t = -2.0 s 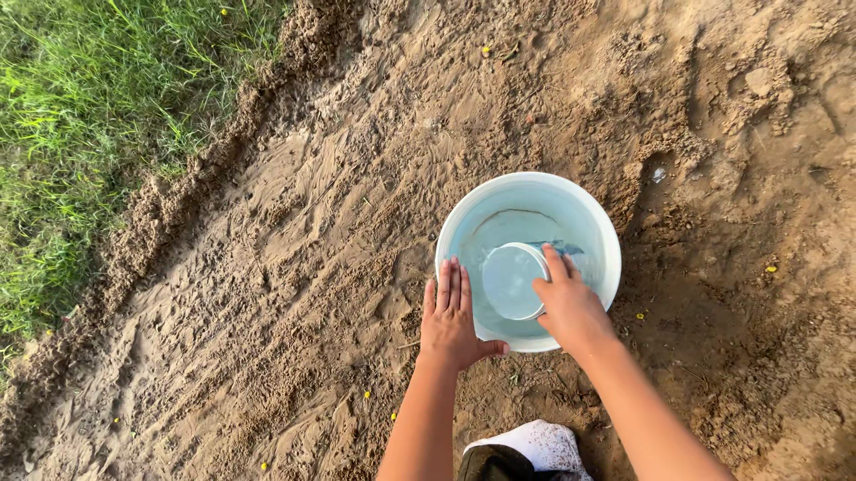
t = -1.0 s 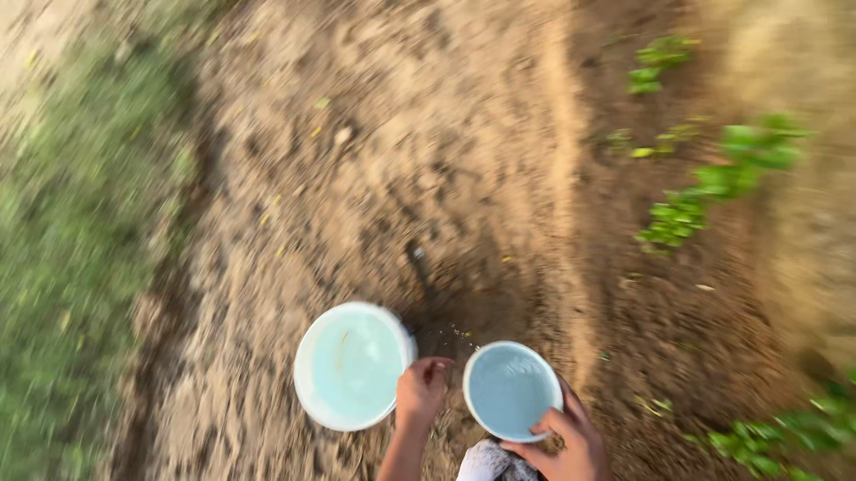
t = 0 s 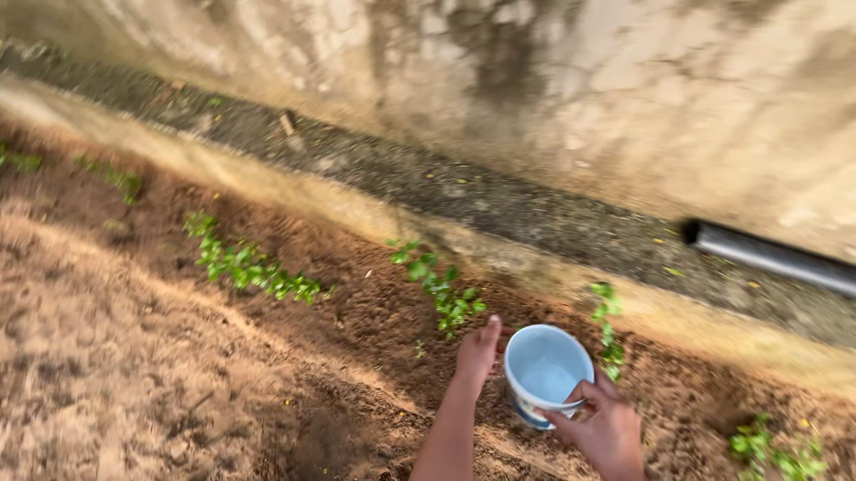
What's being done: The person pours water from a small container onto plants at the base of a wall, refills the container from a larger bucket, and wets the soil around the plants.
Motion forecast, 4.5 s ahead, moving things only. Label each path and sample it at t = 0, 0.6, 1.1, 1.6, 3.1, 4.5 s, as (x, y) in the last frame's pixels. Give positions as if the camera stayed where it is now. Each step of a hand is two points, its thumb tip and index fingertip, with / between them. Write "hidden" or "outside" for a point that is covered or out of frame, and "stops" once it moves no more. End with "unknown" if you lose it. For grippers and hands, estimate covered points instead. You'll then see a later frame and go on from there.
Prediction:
small white and blue plastic container: (547, 375) (721, 441) outside outside outside outside
left hand: (494, 316)/(510, 335) (664, 401)/(653, 378) outside outside outside outside
right hand: (549, 410)/(572, 405) (709, 477)/outside outside outside outside outside

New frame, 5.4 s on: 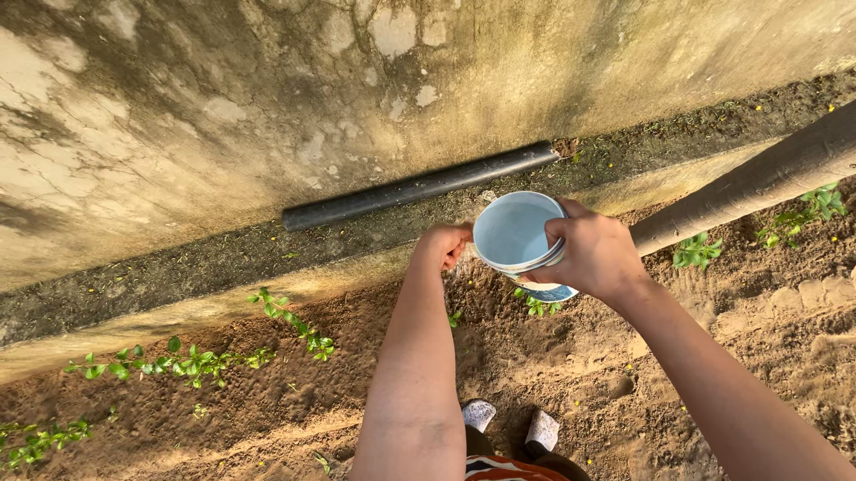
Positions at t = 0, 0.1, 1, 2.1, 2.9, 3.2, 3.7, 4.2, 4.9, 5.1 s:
small white and blue plastic container: (524, 242) (529, 240) (582, 222) (681, 269) (663, 263) (657, 241) (671, 227) (702, 289) (735, 324) (740, 314)
left hand: (474, 229)/(473, 248) (472, 220)/(474, 244) (508, 230)/(518, 236) (596, 157)/(578, 153) (575, 162)/(573, 188) (542, 220)/(546, 221) (548, 215)/(559, 215) (550, 124)/(583, 110) (551, 133)/(572, 150) (545, 130)/(576, 138)
right hand: (530, 283)/(555, 253) (535, 282)/(562, 254) (590, 267)/(619, 235) (669, 296)/(718, 270) (661, 297)/(697, 271) (663, 278)/(702, 258) (671, 269)/(714, 250) (686, 314)/(740, 310) (710, 341)/(765, 347) (709, 330)/(768, 334)

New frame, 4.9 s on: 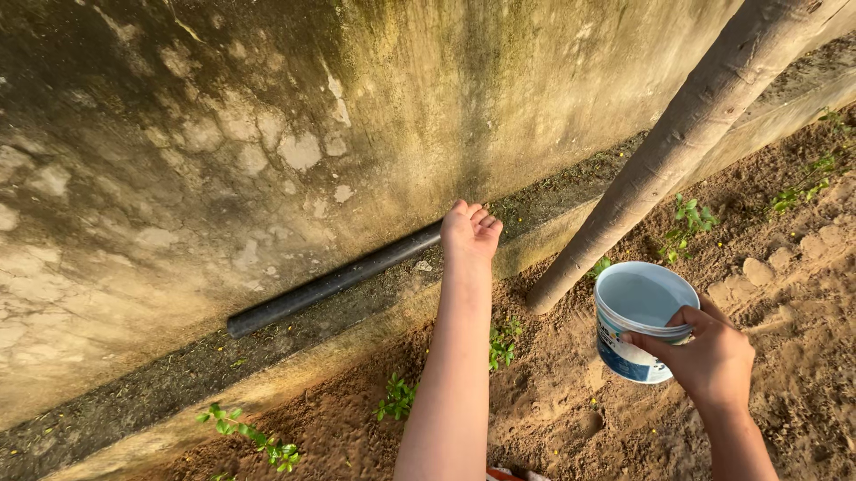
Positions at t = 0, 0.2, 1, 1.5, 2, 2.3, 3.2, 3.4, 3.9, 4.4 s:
small white and blue plastic container: (645, 318) (644, 308) (580, 216) (586, 214) (619, 225) (607, 214) (585, 214) (591, 217) (588, 224) (589, 230)
left hand: (461, 198)/(482, 207) (456, 197)/(483, 197) (478, 246)/(496, 243) (501, 241)/(514, 228) (490, 185)/(502, 189) (488, 219)/(504, 208) (510, 233)/(510, 238) (501, 246)/(499, 239) (475, 276)/(473, 229) (487, 295)/(493, 238)
right hand: (632, 337)/(672, 330) (627, 328)/(669, 319) (580, 249)/(607, 232) (583, 250)/(612, 230) (611, 252)/(643, 238) (602, 251)/(632, 233) (586, 251)/(613, 233) (587, 254)/(616, 236) (584, 258)/(611, 241) (588, 259)/(614, 245)

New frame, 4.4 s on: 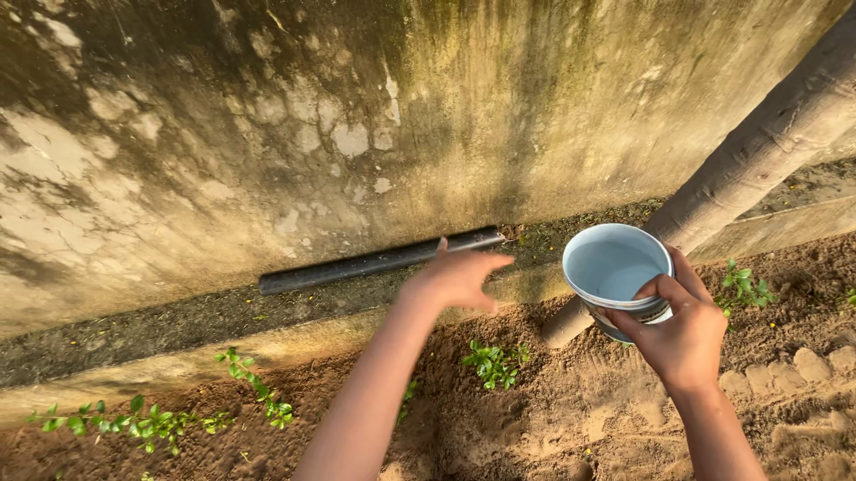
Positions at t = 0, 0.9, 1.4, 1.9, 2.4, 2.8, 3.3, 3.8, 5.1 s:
small white and blue plastic container: (618, 277) (609, 278) (609, 284) (612, 293) (611, 287) (605, 270) (627, 252) (671, 263) (632, 242)
left hand: (496, 314)/(518, 260) (351, 424)/(348, 424) (351, 455)/(344, 460) unknown
right hand: (610, 306)/(640, 298) (602, 309)/(633, 298) (600, 317)/(633, 306) (609, 332)/(641, 320) (603, 324)/(636, 314) (605, 311)/(633, 297) (623, 291)/(655, 283) (662, 305)/(702, 291) (629, 278)/(662, 264)

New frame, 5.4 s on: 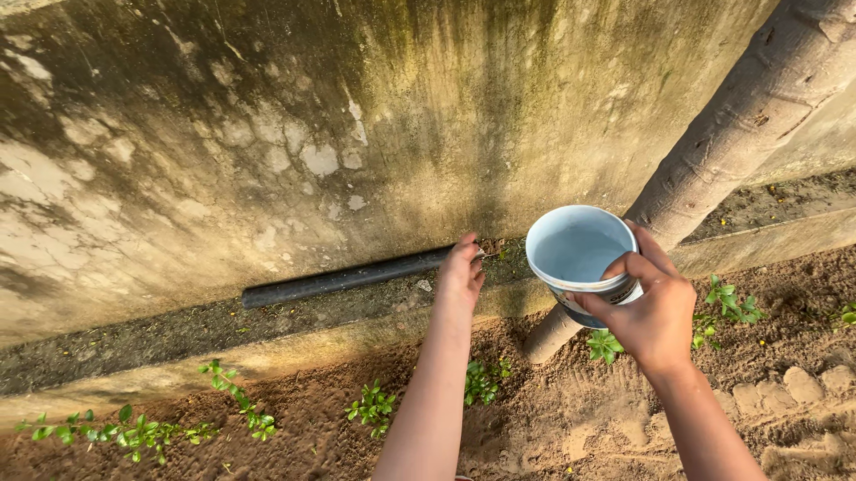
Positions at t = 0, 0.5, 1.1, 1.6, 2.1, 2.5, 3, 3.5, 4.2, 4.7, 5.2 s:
small white and blue plastic container: (583, 261) (547, 263) (542, 265) (559, 275) (555, 274) (500, 274) (506, 273) (537, 275) (545, 276) (522, 264) (519, 263)
left hand: (476, 248)/(475, 233) (563, 330)/(502, 240) (548, 316)/(502, 238) (555, 327)/(525, 243) (551, 322)/(521, 240) (524, 309)/(457, 256) (524, 319)/(460, 255) (561, 326)/(489, 246) (554, 327)/(519, 238) (538, 315)/(485, 234) (532, 313)/(482, 231)
right hand: (580, 292)/(605, 278) (547, 288)/(573, 277) (620, 251)/(596, 248) (611, 266)/(601, 259) (602, 267)/(594, 256) (603, 209)/(569, 203) (559, 237)/(525, 238) (576, 245)/(549, 239) (581, 265)/(568, 255) (562, 238)/(534, 231) (555, 239)/(535, 223)

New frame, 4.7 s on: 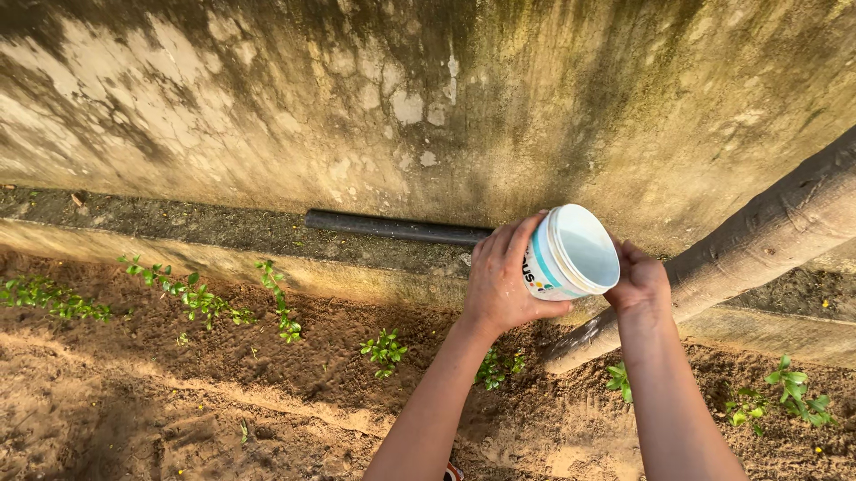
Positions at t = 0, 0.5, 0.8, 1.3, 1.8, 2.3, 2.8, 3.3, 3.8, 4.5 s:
small white and blue plastic container: (567, 254) (563, 251) (565, 256) (566, 259) (545, 239) (544, 247) (540, 274) (499, 273) (438, 255) (472, 274)
left hand: (569, 310)/(537, 212) (562, 305)/(534, 209) (563, 310)/(544, 213) (561, 310)/(546, 214) (556, 286)/(507, 205) (553, 295)/(506, 214) (538, 321)/(517, 232) (500, 319)/(482, 235) (453, 296)/(399, 225) (479, 322)/(444, 236)
right hand: (631, 247)/(602, 232) (621, 245)/(605, 223) (617, 251)/(605, 237) (618, 256)/(598, 240) (622, 232)/(610, 220) (597, 233)/(581, 225) (590, 255)/(578, 242) (551, 255)/(542, 246) (486, 278)/(482, 272) (549, 236)/(531, 227)

